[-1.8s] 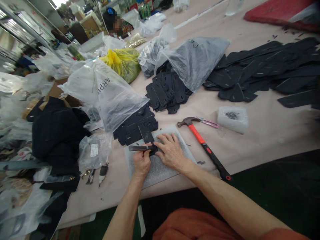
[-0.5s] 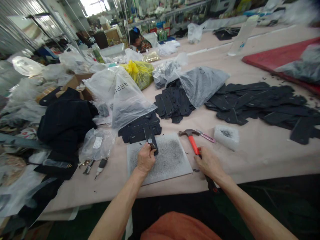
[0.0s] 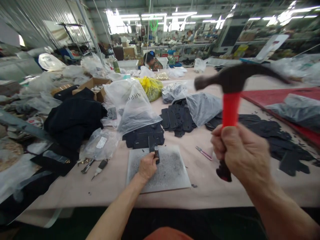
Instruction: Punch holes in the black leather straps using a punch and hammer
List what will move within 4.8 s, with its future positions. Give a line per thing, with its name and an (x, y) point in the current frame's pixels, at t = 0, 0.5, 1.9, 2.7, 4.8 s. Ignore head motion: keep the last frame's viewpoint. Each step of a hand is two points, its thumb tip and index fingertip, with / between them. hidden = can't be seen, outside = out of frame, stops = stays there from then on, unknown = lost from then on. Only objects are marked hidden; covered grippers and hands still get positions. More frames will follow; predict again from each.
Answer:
claw hammer with orange and black handle: (230, 117) (183, 161) (198, 163) stops
metal hole punch: (156, 153) (156, 155) (139, 145) (145, 151) (145, 150)
left hand: (154, 159)/(157, 157) (154, 159)/(157, 158) (147, 149)/(148, 149) (148, 156)/(151, 154) (148, 155)/(151, 153)
right hand: (220, 133)/(212, 141) (183, 160)/(190, 166) (159, 163)/(158, 157) (158, 162)/(156, 160) (213, 213)/(209, 213)

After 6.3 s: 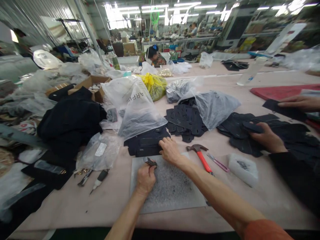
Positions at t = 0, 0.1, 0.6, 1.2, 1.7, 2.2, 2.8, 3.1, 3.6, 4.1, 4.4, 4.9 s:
claw hammer with orange and black handle: (207, 169) (207, 169) (207, 169) (207, 169) (207, 169) (207, 169) (207, 169) (207, 169) (207, 169) (207, 169) (210, 175) (216, 175)
metal hole punch: (150, 162) (150, 162) (148, 160) (150, 161) (153, 159) (154, 160) (156, 160) (154, 161) (154, 161) (159, 161) (160, 161) (164, 161)
black leather strap: (151, 145) (151, 145) (168, 172) (165, 185) (161, 178) (161, 178) (159, 178) (160, 183) (159, 182) (162, 187) (165, 189) (165, 189)
left hand: (152, 166)/(155, 163) (152, 166)/(155, 163) (152, 165)/(154, 162) (153, 166)/(155, 163) (159, 164)/(162, 162) (162, 164)/(164, 162) (162, 165)/(164, 162) (162, 164)/(164, 163) (162, 164)/(164, 162) (163, 164)/(165, 163) (161, 165)/(164, 162) (161, 166)/(164, 165)
right hand: (161, 150)/(161, 147) (161, 150)/(161, 148) (174, 173)/(169, 163) (167, 192)/(168, 181) (162, 190)/(164, 174) (165, 188)/(166, 174) (161, 187)/(164, 173) (164, 189)/(166, 174) (164, 189)/(166, 174) (169, 190)/(169, 175) (208, 181)/(210, 173) (215, 166)/(213, 174)

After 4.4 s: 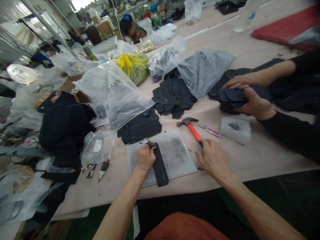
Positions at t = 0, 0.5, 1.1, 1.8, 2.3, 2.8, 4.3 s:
claw hammer with orange and black handle: (202, 145) (201, 144) (183, 149) (197, 138) stops
metal hole punch: (150, 143) (153, 143) (153, 143) (151, 142) (149, 143) (140, 146) (143, 145)
right hand: (197, 151)/(199, 143) (193, 136)/(193, 144) (181, 154)/(193, 160) (191, 135)/(194, 142) (155, 174)/(154, 154) (158, 160)/(155, 151) (156, 167)/(153, 159)

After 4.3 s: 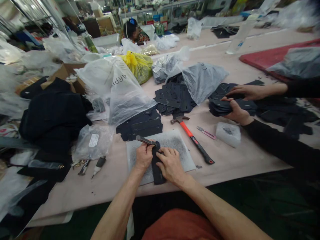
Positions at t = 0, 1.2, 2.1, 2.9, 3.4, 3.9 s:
claw hammer with orange and black handle: (194, 139) (193, 139) (199, 151) (197, 141) stops
metal hole punch: (146, 141) (153, 143) (156, 147) (155, 146) (142, 145) (135, 143)
left hand: (151, 145)/(154, 142) (153, 146)/(156, 143) (153, 147)/(156, 145) (153, 147)/(156, 144) (146, 147)/(149, 145) (142, 146)/(145, 144)
right hand: (158, 164)/(156, 156) (193, 144)/(193, 141) (199, 158)/(205, 162) (161, 156)/(161, 149) (158, 152)/(158, 146) (158, 178)/(154, 158)

